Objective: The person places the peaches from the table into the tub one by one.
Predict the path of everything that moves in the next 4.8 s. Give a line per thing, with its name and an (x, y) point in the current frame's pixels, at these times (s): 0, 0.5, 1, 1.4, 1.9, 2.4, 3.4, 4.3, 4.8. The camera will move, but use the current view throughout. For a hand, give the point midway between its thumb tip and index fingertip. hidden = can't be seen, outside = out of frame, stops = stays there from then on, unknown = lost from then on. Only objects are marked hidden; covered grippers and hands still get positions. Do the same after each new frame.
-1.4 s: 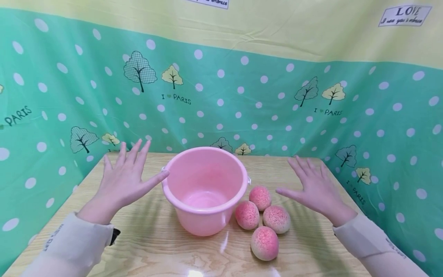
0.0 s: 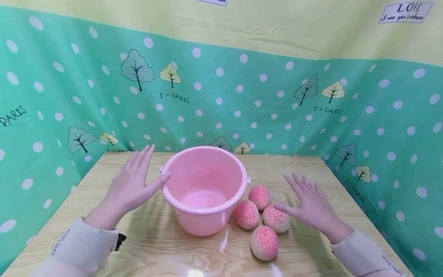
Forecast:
left hand: (157, 159) (158, 161) (159, 162) (161, 162) (165, 164) (168, 166) stops
right hand: (279, 191) (277, 195) (273, 201) (271, 203) (270, 206) (269, 208) (265, 214) (265, 214) (269, 212)

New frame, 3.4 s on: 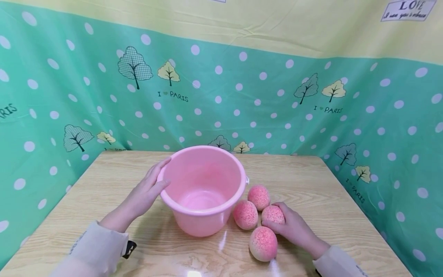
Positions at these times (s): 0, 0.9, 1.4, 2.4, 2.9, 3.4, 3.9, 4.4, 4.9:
pink and cream peach: (274, 219) (275, 219) (277, 216) (284, 202) (287, 193) (286, 188) (284, 181) (281, 176) (276, 168)
right hand: (264, 215) (264, 215) (269, 212) (273, 198) (277, 190) (275, 183) (273, 177) (270, 172) (265, 165)

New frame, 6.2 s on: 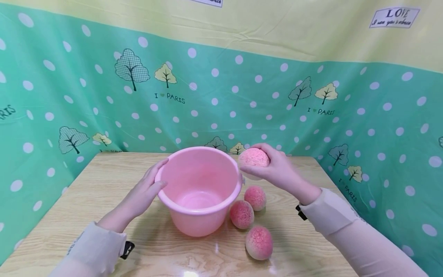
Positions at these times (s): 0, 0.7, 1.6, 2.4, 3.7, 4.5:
pink and cream peach: (254, 163) (246, 163) (235, 164) (224, 166) (209, 163) (204, 167)
right hand: (243, 159) (235, 159) (224, 161) (213, 162) (195, 162) (187, 166)

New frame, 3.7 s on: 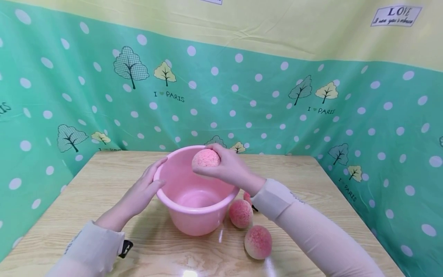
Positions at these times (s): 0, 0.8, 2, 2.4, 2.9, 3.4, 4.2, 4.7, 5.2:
pink and cream peach: (207, 163) (202, 167) (200, 175) (193, 195) stops
right hand: (194, 161) (186, 165) (187, 174) (190, 171) (189, 170) (192, 166) (207, 163) (222, 159) (234, 164)

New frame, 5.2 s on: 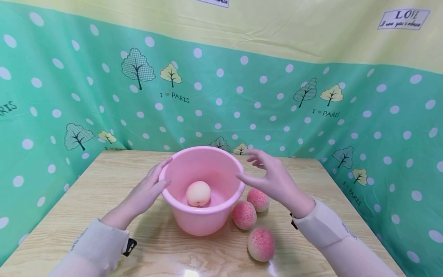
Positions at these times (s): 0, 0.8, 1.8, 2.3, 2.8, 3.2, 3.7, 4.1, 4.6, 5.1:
right hand: (239, 165) (246, 172) (248, 181) (250, 185) (251, 187) (252, 188) (251, 191) stops

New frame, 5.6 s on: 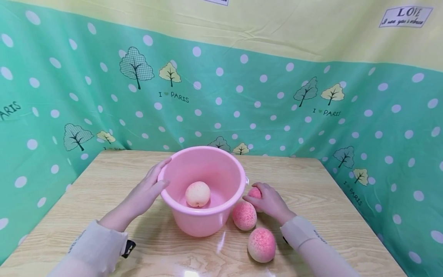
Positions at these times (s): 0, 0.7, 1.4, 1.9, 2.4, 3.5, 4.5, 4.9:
pink and cream peach: (258, 199) (258, 199) (258, 199) (259, 198) (259, 197) (262, 196) (264, 193) (264, 191)
right hand: (246, 192) (247, 192) (248, 192) (249, 192) (251, 191) (252, 190) (254, 187) (253, 185)

